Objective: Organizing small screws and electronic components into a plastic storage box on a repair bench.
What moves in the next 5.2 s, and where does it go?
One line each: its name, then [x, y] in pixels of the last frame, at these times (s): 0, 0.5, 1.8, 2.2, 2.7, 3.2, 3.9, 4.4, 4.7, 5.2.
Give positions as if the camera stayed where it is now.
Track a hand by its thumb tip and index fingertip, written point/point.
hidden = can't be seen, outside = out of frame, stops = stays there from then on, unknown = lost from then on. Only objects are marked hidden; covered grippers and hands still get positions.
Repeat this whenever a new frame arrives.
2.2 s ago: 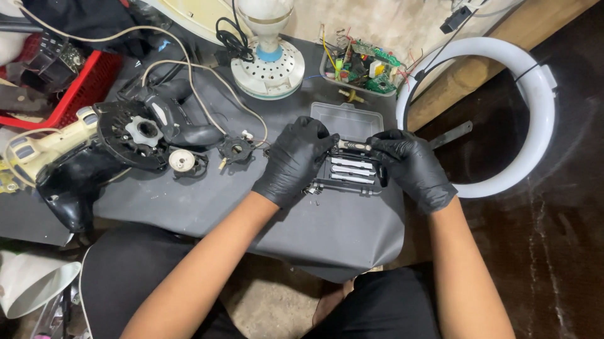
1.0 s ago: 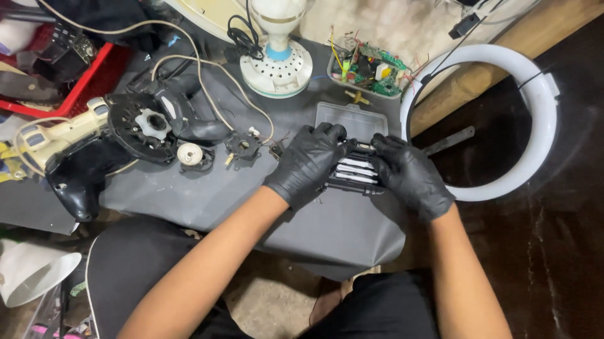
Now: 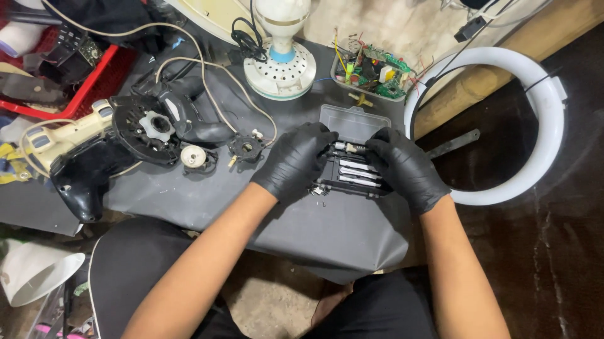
black and silver screwdriver handle: [351, 148] [350, 146] [383, 135] [358, 148] [353, 148] [354, 149] [357, 153] stops
left hand: [329, 156]/[334, 144] [331, 143]/[328, 144] [344, 152]/[343, 141] [332, 148]/[338, 133] [323, 150]/[331, 142] [331, 148]/[333, 145] [280, 153]/[279, 148] [267, 149]/[266, 141] [272, 151]/[272, 141] [280, 161]/[289, 166]
right hand: [370, 157]/[364, 146] [366, 164]/[368, 152] [369, 139]/[375, 127] [370, 156]/[370, 145] [368, 156]/[364, 147] [375, 149]/[374, 146] [310, 177]/[305, 162] [295, 172]/[300, 165] [282, 169]/[292, 175] [321, 175]/[326, 173]

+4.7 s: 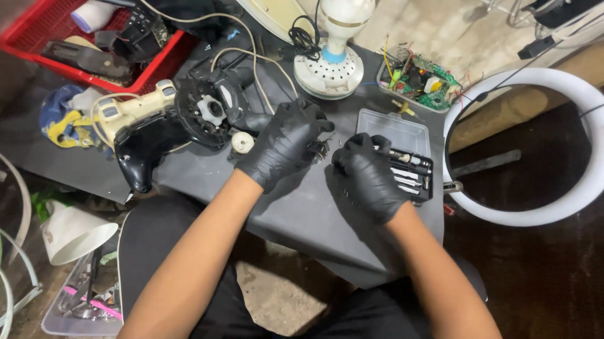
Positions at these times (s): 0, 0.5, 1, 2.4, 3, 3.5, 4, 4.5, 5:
bunch of small screws: [354, 192] [354, 192] [354, 192] [347, 190] [352, 192] [361, 201] [361, 201] [362, 192] [364, 184]
left hand: [317, 146]/[319, 137] [325, 157]/[333, 163] [334, 154]/[330, 158] [348, 186]/[340, 181] [354, 194]/[341, 190] [365, 181]/[371, 161] [364, 161]/[359, 158] [345, 186]/[338, 178] [340, 183]/[337, 176]
right hand: [327, 165]/[336, 172] [366, 175]/[371, 173] [376, 193]/[363, 172] [350, 200]/[351, 192] [352, 199]/[352, 197] [384, 174]/[380, 161] [395, 171]/[390, 160] [352, 209]/[349, 201] [352, 200]/[348, 188]

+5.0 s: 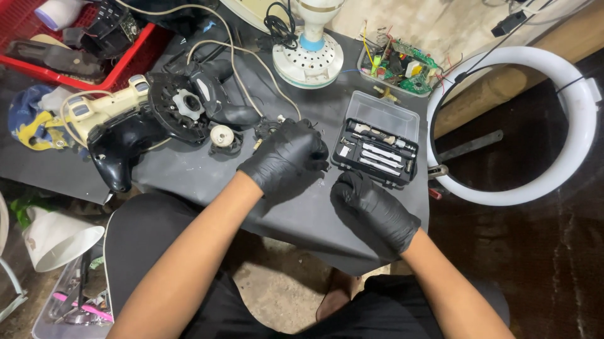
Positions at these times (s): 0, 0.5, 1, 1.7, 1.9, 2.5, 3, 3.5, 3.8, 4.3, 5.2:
bunch of small screws: [344, 170] [345, 163] [347, 144] stops
left hand: [320, 172]/[317, 165] [324, 167]/[322, 165] [334, 167]/[327, 166] [343, 149]/[340, 149] [339, 142]/[333, 140] [324, 132]/[326, 129] [331, 133]/[331, 124] [327, 136]/[331, 116] [324, 136]/[328, 120] [323, 134]/[327, 115] [322, 134]/[322, 119]
right hand: [335, 188]/[330, 176] [354, 168]/[347, 153] [357, 151]/[352, 142] [342, 195]/[319, 182] [338, 195]/[324, 184] [337, 202]/[332, 193] [347, 153]/[345, 146] [347, 194]/[334, 181] [339, 200]/[328, 198] [335, 205]/[329, 199] [347, 188]/[340, 178]

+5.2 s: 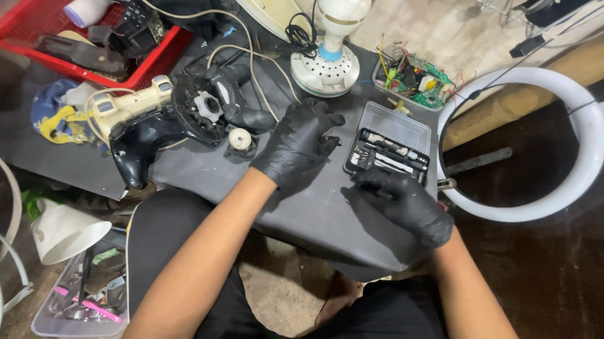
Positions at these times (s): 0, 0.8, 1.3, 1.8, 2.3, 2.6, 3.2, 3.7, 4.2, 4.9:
black plastic case with clear lid: [390, 153] [390, 153] [390, 153] [390, 153] [390, 153] [390, 153] [393, 156] [392, 158] [400, 158] [401, 164]
left hand: [337, 142]/[337, 127] [330, 139]/[324, 127] [337, 140]/[331, 117] [338, 134]/[340, 132] [344, 135]/[340, 127] [346, 132]/[347, 124] [365, 157]/[362, 157] [365, 173]/[373, 150] [364, 173]/[389, 149] [379, 144]/[385, 126]
right hand: [359, 196]/[353, 185] [362, 183]/[358, 168] [383, 151]/[380, 144] [384, 150]/[381, 140] [382, 149]/[380, 140] [382, 150]/[381, 140] [421, 131]/[422, 126] [416, 144]/[425, 136] [425, 140]/[428, 132] [430, 161]/[429, 144]

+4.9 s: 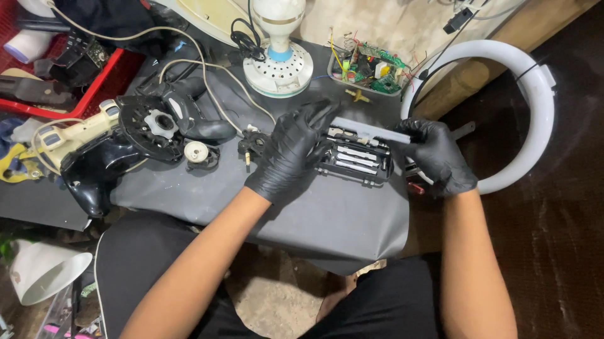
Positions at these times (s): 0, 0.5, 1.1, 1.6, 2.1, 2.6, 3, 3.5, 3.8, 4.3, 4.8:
black plastic case with clear lid: [359, 155] [354, 153] [352, 153] [350, 154] [348, 154] [338, 143] [347, 124] stops
black switch part with brass shaft and wires: [253, 145] [253, 145] [253, 145] [253, 145] [253, 145] [252, 147] [251, 149] [247, 150] [241, 142] [238, 150] [239, 125]
left hand: [334, 139]/[335, 121] [319, 160]/[323, 154] [346, 156]/[333, 129] [335, 154]/[339, 118] [344, 187]/[325, 127] [299, 145]/[295, 116] [258, 156]/[259, 124] [246, 160]/[239, 147] [240, 154]/[233, 143] [243, 158]/[230, 151] [131, 130]/[122, 107]
right hand: [391, 149]/[388, 132] [368, 183]/[368, 137] [358, 166]/[358, 124] [351, 181]/[353, 122] [355, 181]/[352, 116] [340, 170]/[334, 123] [321, 148]/[316, 114] [271, 163]/[266, 140] [283, 135]/[286, 117] [238, 166]/[238, 136] [239, 129]/[242, 111]

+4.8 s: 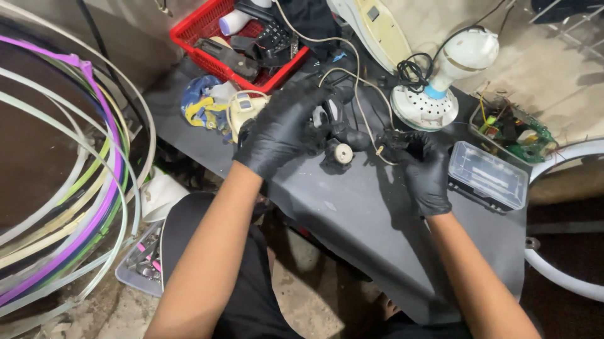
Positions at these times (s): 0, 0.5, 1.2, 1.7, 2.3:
black switch part with brass shaft and wires: [396, 144] [365, 145] stops
small black timer with white round knob: [341, 154] [343, 154] [370, 145] [393, 142] [451, 134]
black fan housing with grey knob: [316, 118] [309, 121] [314, 126] [309, 122] [329, 135]
left hand: [331, 122]/[329, 101] [307, 138]/[302, 107] [314, 126]/[316, 99] [295, 99]/[298, 76] [336, 102]/[342, 87]
right hand: [387, 146]/[397, 132] [352, 139]/[353, 127] [355, 150]/[358, 137] [384, 148]/[385, 129] [438, 137]/[453, 119]

